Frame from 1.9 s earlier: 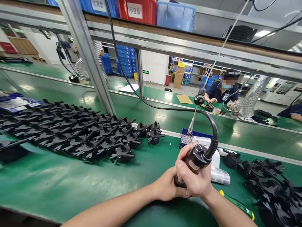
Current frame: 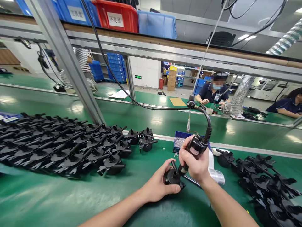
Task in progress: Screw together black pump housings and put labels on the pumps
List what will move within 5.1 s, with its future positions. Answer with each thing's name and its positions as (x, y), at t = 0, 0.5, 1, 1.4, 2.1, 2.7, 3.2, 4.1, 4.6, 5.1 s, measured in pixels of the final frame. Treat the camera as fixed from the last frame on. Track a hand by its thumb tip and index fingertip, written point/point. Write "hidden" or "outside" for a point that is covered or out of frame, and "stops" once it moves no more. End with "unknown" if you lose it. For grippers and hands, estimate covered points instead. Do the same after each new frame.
black electric screwdriver: (193, 153) (203, 155) (209, 164) (197, 166) (206, 179) (210, 162) (188, 152) (196, 153) (192, 148) (183, 145)
black pump: (173, 178) (176, 181) (178, 185) (176, 186) (178, 200) (185, 194) (180, 187) (183, 193) (181, 193) (172, 175)
left hand: (144, 187)/(140, 160) (145, 191)/(141, 160) (142, 209)/(141, 160) (138, 202)/(143, 180) (140, 202)/(142, 186) (149, 193)/(144, 164) (150, 196)/(148, 169) (152, 200)/(149, 174) (144, 213)/(141, 166) (141, 175)/(129, 157)
right hand: (143, 146)/(147, 145) (146, 146)/(150, 145) (151, 154)/(154, 152) (141, 169)/(143, 162) (146, 183)/(147, 168) (154, 148)/(156, 149) (140, 148)/(145, 147) (144, 144)/(148, 144) (142, 142)/(147, 143) (143, 141)/(147, 127)

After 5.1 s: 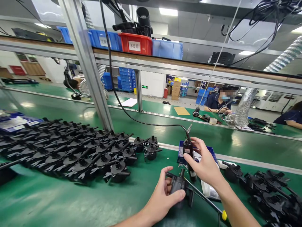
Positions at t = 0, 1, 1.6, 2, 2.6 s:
black electric screwdriver: (189, 156) (199, 147) stops
black pump: (179, 189) (169, 176) (169, 168) (171, 173) (170, 173)
left hand: (146, 187)/(134, 167) (132, 174)/(132, 169) (134, 172)/(123, 161) (129, 173)/(125, 169) (134, 175)/(126, 161)
right hand: (148, 150)/(153, 136) (139, 162)/(139, 168) (143, 161)/(143, 165) (144, 164)/(143, 166) (143, 163)/(146, 172)

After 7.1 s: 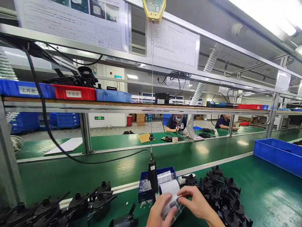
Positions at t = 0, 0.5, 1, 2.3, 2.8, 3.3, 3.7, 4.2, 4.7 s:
roll of silver labels: (173, 207) (169, 205) (165, 202) stops
left hand: (135, 207)/(135, 196) (133, 201)/(136, 200) (132, 198)/(133, 204) (127, 195)/(128, 202) (133, 198)/(132, 205) (133, 198)/(132, 207) (133, 197)/(131, 210) (133, 198)/(131, 199) (131, 197)/(132, 202)
right hand: (141, 196)/(139, 193) (140, 196)/(141, 197) (139, 192)/(139, 195) (142, 192)/(143, 171) (142, 192)/(143, 174) (143, 190)/(142, 174) (144, 194)/(136, 183) (143, 191)/(144, 173) (142, 195)/(140, 178)

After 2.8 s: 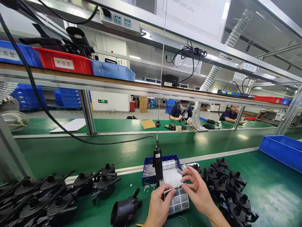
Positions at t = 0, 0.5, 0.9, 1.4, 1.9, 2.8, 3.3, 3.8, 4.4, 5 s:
black pump: (126, 211) (126, 211) (126, 211) (126, 211) (126, 211) (127, 221) hidden hidden (149, 209) (149, 207)
roll of silver labels: (178, 201) (179, 202) (180, 204) (179, 203) (181, 206) (152, 195) stops
small silver label: hidden hidden hidden hidden hidden hidden hidden (171, 214) (150, 215) (151, 213)
small silver label: hidden hidden hidden hidden hidden (192, 179) (184, 186) (176, 193) (152, 189) (153, 188)
left hand: (137, 186)/(136, 192) (138, 186)/(136, 194) (137, 185)/(134, 196) (137, 186)/(134, 186) (136, 186)/(136, 189) (93, 201)/(95, 178) unknown
right hand: (146, 181)/(148, 164) (149, 180)/(149, 165) (149, 184)/(143, 174) (148, 181)/(150, 163) (147, 185)/(146, 169) (151, 178)/(159, 162) unknown

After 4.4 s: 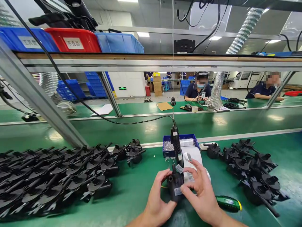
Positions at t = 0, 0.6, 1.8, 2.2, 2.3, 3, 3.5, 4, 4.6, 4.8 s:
black pump: (176, 185) (175, 184) hidden (184, 215) (182, 215) stops
black pump: (213, 151) (213, 151) (213, 151) (213, 151) (226, 159) (174, 188) (170, 180) stops
small silver label: (179, 169) (179, 168) hidden hidden hidden hidden (176, 181) (175, 184) stops
right hand: (145, 182)/(153, 159) (146, 180)/(153, 159) (163, 159)/(175, 139) (175, 142)/(185, 132) (177, 141)/(187, 131) (150, 169)/(157, 154) (145, 172)/(150, 154) (142, 175)/(147, 157) (142, 176)/(146, 157) (142, 181)/(142, 167)

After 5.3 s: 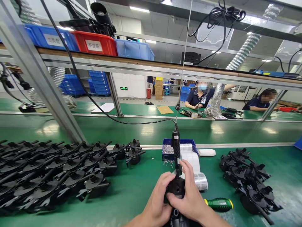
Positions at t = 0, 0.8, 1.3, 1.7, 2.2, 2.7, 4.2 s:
black pump: (176, 189) (152, 176) stops
black pump: (227, 163) (222, 160) (175, 190) (171, 183) (171, 182) (170, 183) (167, 193)
black pump: hidden hidden (232, 157) (232, 157) (232, 157) (232, 157) (214, 180)
small silver label: hidden (242, 143) (190, 154) hidden hidden hidden (225, 160)
left hand: (132, 191)/(136, 174) (124, 186)/(128, 170) (130, 189)/(135, 172) (132, 186)/(129, 165) (131, 186)/(129, 165) (131, 186)/(129, 166) (132, 184)/(133, 174)
right hand: (135, 189)/(144, 159) (182, 152)/(197, 142) (150, 170)/(155, 157) (142, 175)/(145, 164) (140, 178)/(144, 166) (141, 185)/(140, 174) (171, 157)/(173, 149)

